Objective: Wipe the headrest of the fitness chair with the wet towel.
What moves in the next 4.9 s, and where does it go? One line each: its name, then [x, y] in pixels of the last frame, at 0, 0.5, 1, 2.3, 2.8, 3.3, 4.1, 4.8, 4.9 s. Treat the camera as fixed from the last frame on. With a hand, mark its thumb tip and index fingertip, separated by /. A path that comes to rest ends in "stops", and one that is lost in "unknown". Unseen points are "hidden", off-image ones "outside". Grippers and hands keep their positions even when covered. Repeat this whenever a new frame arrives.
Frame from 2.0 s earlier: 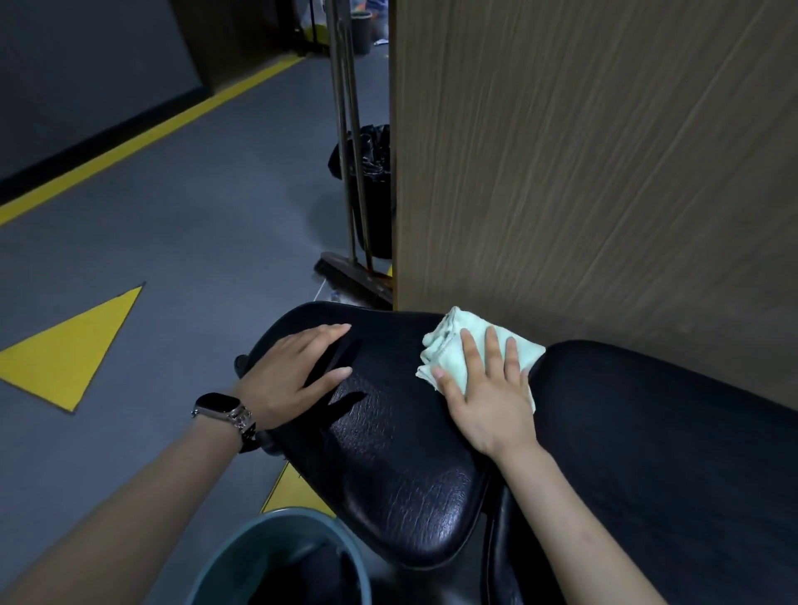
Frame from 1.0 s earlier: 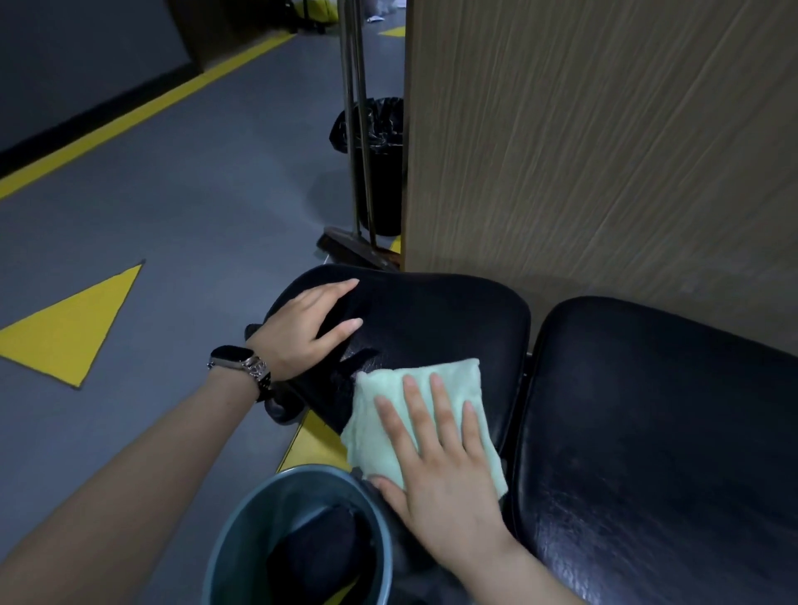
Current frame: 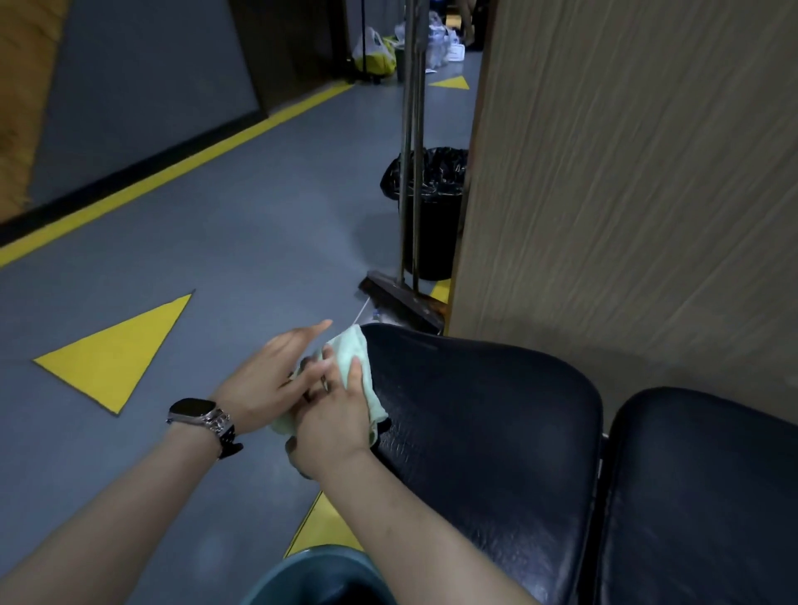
light green towel: [339, 380] [382, 350] [535, 403] hidden outside outside outside outside outside
left hand: [328, 359]/[333, 315] [353, 353]/[353, 319] [393, 381]/[388, 338] [541, 484]/[500, 410] [563, 502]/[538, 428] [555, 498]/[540, 431] outside outside outside
right hand: [287, 430]/[290, 369] [317, 387]/[331, 334] [494, 417]/[491, 367] unknown

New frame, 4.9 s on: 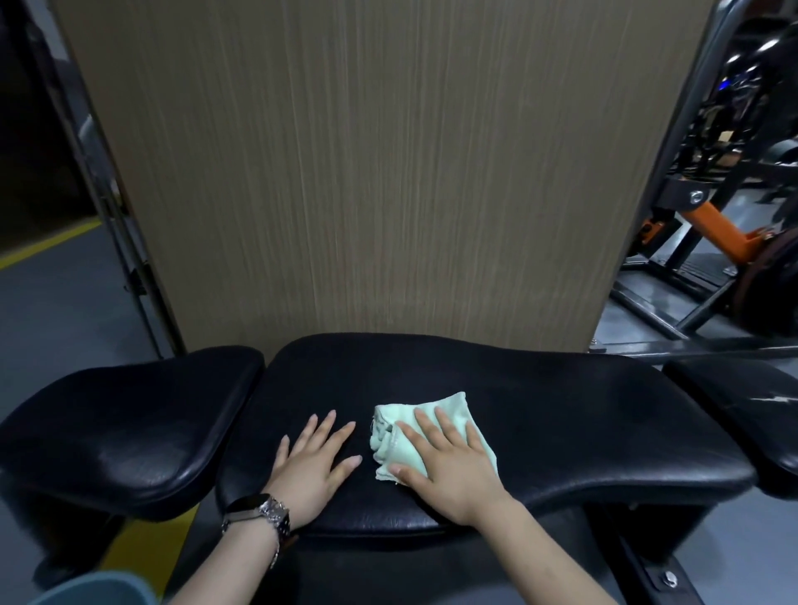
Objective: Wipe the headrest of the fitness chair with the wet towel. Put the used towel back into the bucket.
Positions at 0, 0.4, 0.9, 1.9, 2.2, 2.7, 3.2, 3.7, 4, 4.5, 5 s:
light green towel: [434, 440] [431, 449] [432, 450] [437, 331] [444, 382] [436, 411] [458, 427] [495, 397] [499, 367] [478, 331] [472, 194]
left hand: [357, 451]/[355, 413] [356, 452]/[353, 416] [439, 506]/[423, 476] [405, 284]/[395, 315] [461, 373]/[434, 343] [431, 346]/[419, 370] [435, 313]/[419, 338] [389, 346]/[490, 287] [411, 349]/[443, 339] [440, 201]/[422, 183] outside
right hand: [399, 464]/[398, 412] [398, 469]/[394, 423] [452, 451]/[457, 443] [490, 281]/[472, 289] [447, 309]/[436, 321] [486, 356]/[452, 354] [472, 321]/[452, 320] [497, 258]/[491, 277] [513, 240]/[505, 260] [576, 170]/[543, 169] outside

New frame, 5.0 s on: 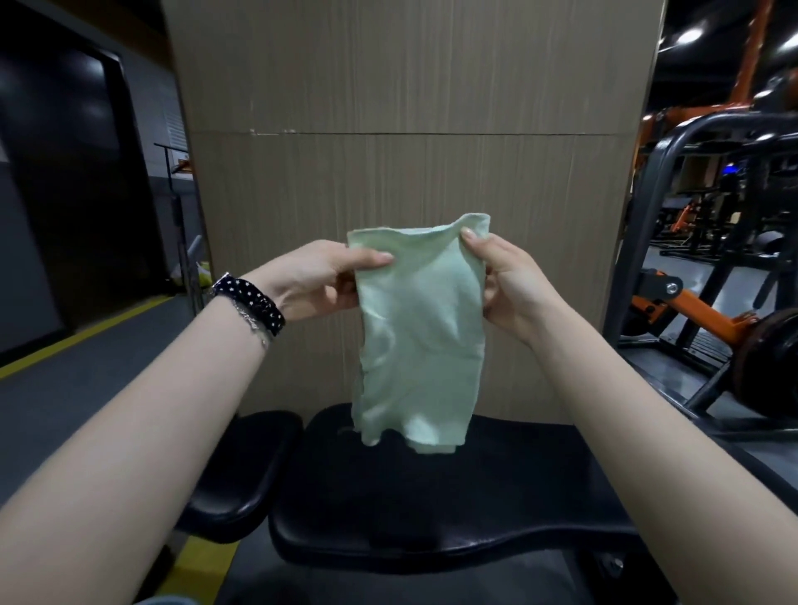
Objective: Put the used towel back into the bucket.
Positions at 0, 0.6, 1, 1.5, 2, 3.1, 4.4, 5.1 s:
light green towel: [418, 337] [366, 327] [312, 350] [339, 334] [347, 371] outside outside outside
left hand: [393, 263]/[401, 262] [340, 226]/[357, 228] [301, 222]/[327, 229] [306, 226]/[343, 265] [327, 315]/[342, 302] outside outside outside
right hand: [460, 233]/[450, 241] [415, 221]/[404, 227] [359, 306]/[342, 305] [382, 206]/[363, 226] [372, 267]/[361, 300] outside outside outside

